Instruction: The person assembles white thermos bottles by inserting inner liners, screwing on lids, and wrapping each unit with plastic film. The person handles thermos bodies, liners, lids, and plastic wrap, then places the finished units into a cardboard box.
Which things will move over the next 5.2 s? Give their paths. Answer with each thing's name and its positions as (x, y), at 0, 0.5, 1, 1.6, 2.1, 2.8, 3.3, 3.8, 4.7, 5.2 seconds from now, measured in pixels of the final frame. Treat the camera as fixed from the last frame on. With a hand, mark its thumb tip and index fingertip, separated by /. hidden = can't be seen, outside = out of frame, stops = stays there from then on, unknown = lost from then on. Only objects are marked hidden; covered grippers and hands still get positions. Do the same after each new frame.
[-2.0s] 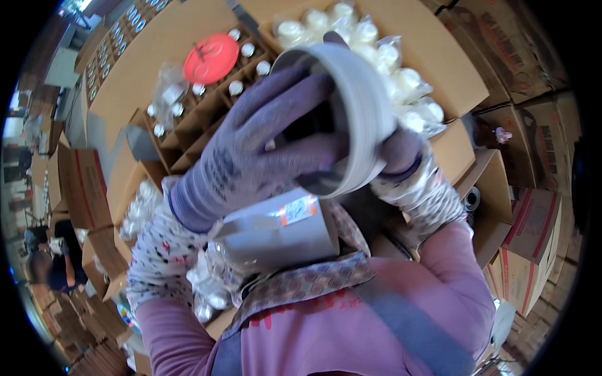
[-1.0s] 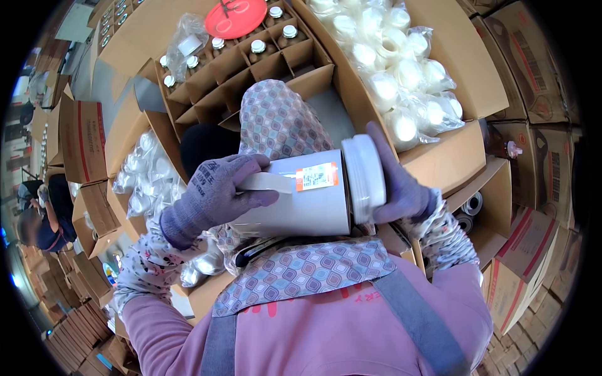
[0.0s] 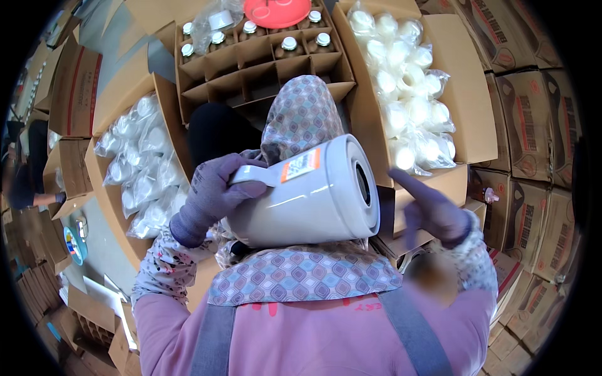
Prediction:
white thermos body with handle: (290, 199) (299, 202) (292, 190) (277, 166) (265, 142) (259, 152) (270, 194) (272, 198) (257, 158) (164, 108)
round white threaded base cap: (356, 186) (365, 203) (343, 178) (302, 125) (274, 83) (263, 94) (298, 169) (308, 175) (222, 96) (95, 113)
small metal pronged wrench: outside outside outside outside outside (274, 7) (244, 124) (304, 183) (288, 1) (288, 1)
white cup lid: (220, 20) (220, 20) (220, 20) (220, 20) (220, 20) (220, 20) (220, 20) (220, 20) (221, 29) (259, 66)
left hand: (263, 188)/(259, 169) (280, 234)/(271, 216) (270, 216)/(256, 198) (240, 180)/(240, 166) (213, 132)/(219, 124) (195, 132)/(210, 125) (214, 175)/(232, 152) (222, 180)/(232, 160) (188, 147)/(196, 148) (143, 125)/(150, 110)
right hand: (436, 194)/(403, 189) (366, 143)/(364, 102) (332, 168)/(322, 105) (292, 136)/(270, 86) (266, 17)/(260, 13) (290, 1)/(289, 1) (300, 143)/(286, 137) (320, 171)/(300, 162) (211, 29)/(220, 12) (254, 81)/(256, 30)

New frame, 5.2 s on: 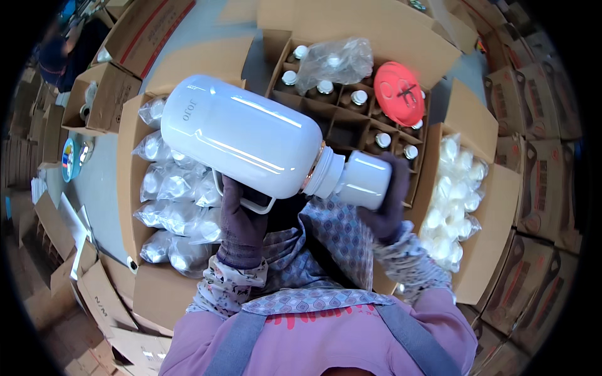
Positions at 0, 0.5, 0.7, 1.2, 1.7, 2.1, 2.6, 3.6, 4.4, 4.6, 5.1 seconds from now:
white thermos body with handle: (245, 136) (307, 243) (308, 235) (324, 241) (329, 238) (329, 238) (322, 251) (281, 209) (221, 254) (210, 258) (204, 271)
round white threaded base cap: (172, 111) (289, 313) (291, 303) hidden hidden hidden hidden hidden hidden hidden hidden
white cup lid: (364, 180) (339, 180) (329, 167) (321, 168) (337, 166) (337, 166) (330, 184) (197, 103) (214, 254) (204, 255) (201, 270)
clear plastic bag: (334, 63) (334, 63) (334, 63) (334, 63) (333, 67) (341, 127) (334, 240) (243, 208) (210, 256) (200, 256) (204, 269)
white thermos body with handle: hidden hidden hidden (214, 192) (214, 192) (214, 192) (214, 192) (214, 192) (214, 191) (229, 185) (177, 237)
clear plastic bag: hidden hidden hidden (213, 188) (213, 188) (213, 188) (213, 188) (213, 188) (215, 187) (229, 183) (178, 233)
white cup lid: hidden hidden hidden (209, 189) (209, 189) (209, 189) (209, 189) (209, 189) (210, 189) (225, 186) (169, 251)
left hand: (229, 175)/(239, 152) (285, 243)/(301, 236) (278, 232)/(305, 235) (298, 259)/(325, 232) (279, 193)/(286, 186) (298, 140)/(302, 131) (286, 293)/(292, 273) (270, 313)/(266, 298) (224, 257)/(209, 247) (208, 261)/(192, 251) (174, 259)/(170, 247)
right hand: (358, 205)/(390, 155) (325, 177)/(321, 180) (333, 163)/(321, 162) (303, 163)/(293, 152) (332, 91)/(326, 72) (379, 184)/(384, 174) (359, 295)/(354, 287) (298, 241)/(289, 220) (231, 209)/(236, 205) (232, 228)/(236, 225) (207, 231)/(199, 213)

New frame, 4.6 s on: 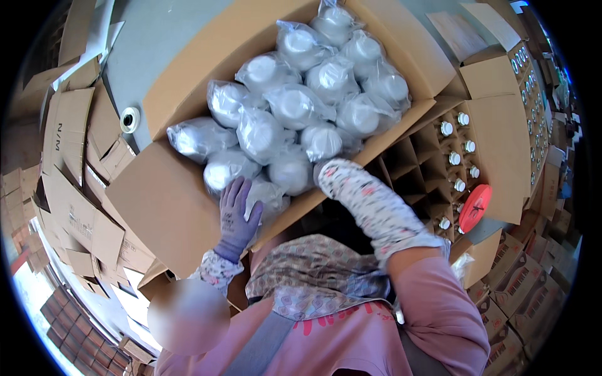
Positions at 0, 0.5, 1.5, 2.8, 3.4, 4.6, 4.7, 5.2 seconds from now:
white thermos body with handle: (263, 203) (256, 219) hidden hidden hidden hidden hidden hidden
white cup lid: (261, 197) (252, 215) hidden hidden hidden hidden hidden hidden
clear plastic bag: (264, 200) (257, 217) hidden hidden hidden hidden hidden hidden
white thermos body with handle: (326, 146) (278, 174) (420, 289) (441, 291) (394, 286) (404, 343) (404, 343) (385, 326)
clear plastic bag: (325, 142) (278, 168) (442, 193) (433, 195) (435, 202) stops
white cup lid: (322, 142) (253, 181) (458, 252) (438, 197) stops
silver glass thermos liner: (442, 221) (442, 221) (442, 221) hidden (442, 218) (445, 284) (456, 312) (405, 311)
left hand: (259, 205)/(248, 182) (232, 184)/(230, 161) (447, 258)/(446, 215) (450, 269)/(462, 231) (349, 295)/(386, 231) (476, 306)/(499, 268) (471, 316)/(494, 288) (346, 327)/(379, 288)
right hand: (292, 182)/(293, 180) (339, 206)/(341, 180) (459, 190)/(459, 188) (432, 205)/(437, 180) (435, 217)/(451, 205) (447, 305)/(453, 282) (445, 309)/(453, 286) (410, 324)/(426, 299)

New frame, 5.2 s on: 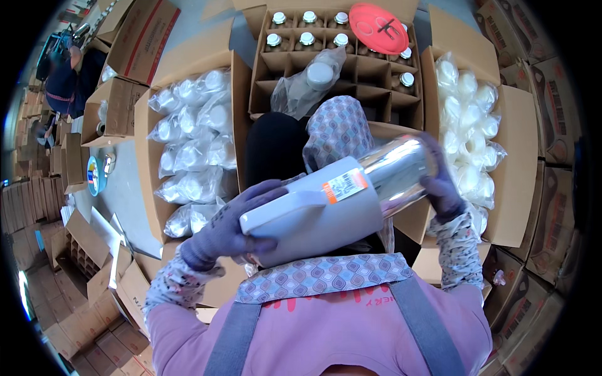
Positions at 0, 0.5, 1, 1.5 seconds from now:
white thermos body with handle: (310, 214) (352, 223) (361, 232) (339, 215)
left hand: (271, 247)/(279, 188) (334, 184)/(332, 189) (348, 250)/(362, 207) (310, 246)/(333, 213)
right hand: (427, 180)/(422, 138) (402, 214)/(390, 194) (402, 231)/(399, 199) (370, 241)/(357, 219)

